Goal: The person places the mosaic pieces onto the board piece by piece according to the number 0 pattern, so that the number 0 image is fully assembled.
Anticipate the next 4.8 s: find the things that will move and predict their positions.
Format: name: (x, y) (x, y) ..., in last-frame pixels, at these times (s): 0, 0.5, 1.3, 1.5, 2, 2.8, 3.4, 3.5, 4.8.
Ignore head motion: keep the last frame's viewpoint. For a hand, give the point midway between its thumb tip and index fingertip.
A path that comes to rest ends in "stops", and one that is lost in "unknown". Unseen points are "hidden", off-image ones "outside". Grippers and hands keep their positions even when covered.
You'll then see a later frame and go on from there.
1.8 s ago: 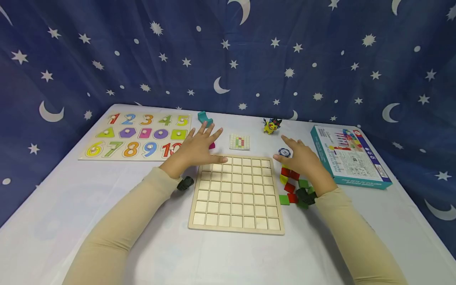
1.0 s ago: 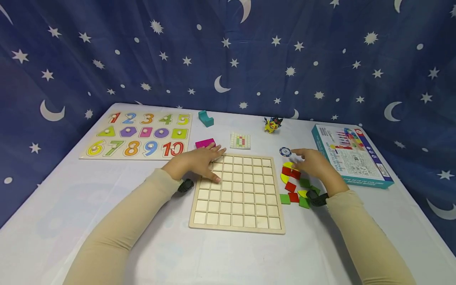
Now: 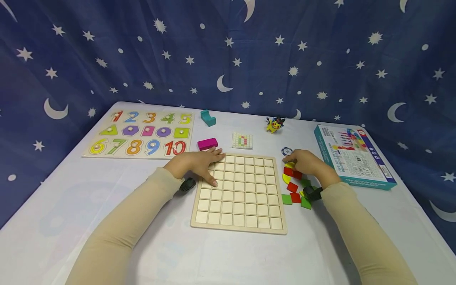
yellow quarter-circle tile: (289, 165) (289, 166) (287, 163) (282, 160) (258, 160) (239, 165) (229, 166) stops
right hand: (288, 165) (288, 167) (287, 162) (281, 160) (258, 159) (236, 161) (228, 163) (228, 164) (277, 163)

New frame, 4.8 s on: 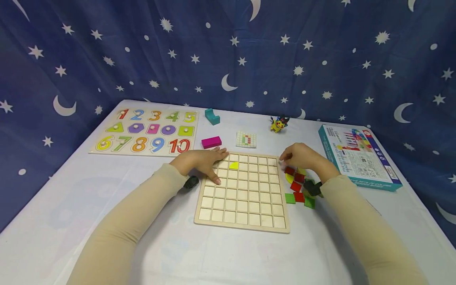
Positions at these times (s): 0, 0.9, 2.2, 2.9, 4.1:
yellow quarter-circle tile: (301, 172) (300, 171) (264, 164) (254, 166) (253, 168)
right hand: (281, 162) (298, 172) (263, 160) (251, 164) (274, 165)

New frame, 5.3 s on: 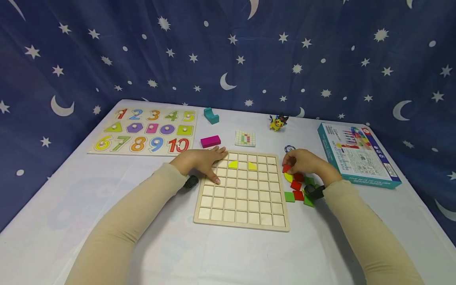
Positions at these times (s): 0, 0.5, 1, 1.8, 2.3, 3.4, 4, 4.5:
red square tile: (287, 168) (285, 163) (267, 160) (244, 164) stops
right hand: (285, 169) (285, 162) (266, 158) (243, 161) (240, 163) (284, 169) (295, 177) (294, 175)

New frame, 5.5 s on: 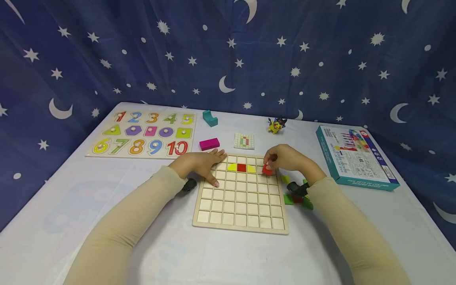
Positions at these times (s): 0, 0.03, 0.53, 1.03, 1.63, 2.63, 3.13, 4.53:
red square tile: (267, 170) (266, 170) (254, 176) stops
red square tile: (295, 187) (295, 187) (295, 187) (295, 187) (295, 187) (294, 188) (294, 187) (263, 178)
right hand: (266, 167) (264, 167) (252, 172) (249, 174) (255, 173) (293, 188) (292, 187) (263, 175)

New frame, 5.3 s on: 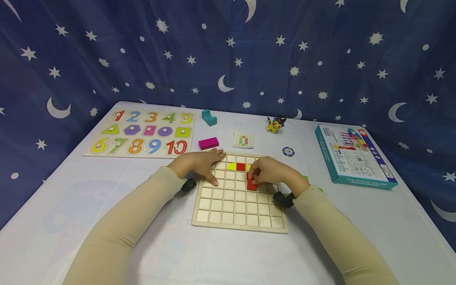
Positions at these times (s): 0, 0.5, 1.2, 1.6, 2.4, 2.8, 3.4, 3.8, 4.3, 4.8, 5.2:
red square tile: (297, 197) (297, 197) (297, 197) (297, 197) (295, 193) (295, 191) (275, 186) (256, 191) (252, 195) stops
right hand: (250, 181) (251, 183) (282, 186) (291, 193) (292, 196) (294, 190) (273, 184) (255, 188) (248, 193) (249, 194) (265, 184)

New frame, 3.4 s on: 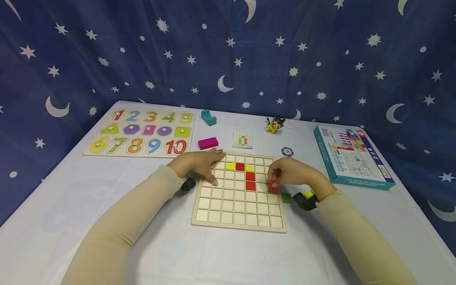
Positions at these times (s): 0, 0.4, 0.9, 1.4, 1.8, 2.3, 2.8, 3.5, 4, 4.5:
red square tile: (274, 186) (255, 190) (251, 195) stops
yellow quarter-circle tile: (283, 178) (283, 178) (283, 178) (283, 178) (283, 178) (283, 178) (283, 177) (286, 176) (283, 176) (270, 182)
right hand: (272, 184) (254, 188) (247, 193) (248, 193) (265, 184) (280, 177) (280, 179) (284, 177) (280, 175) (266, 182)

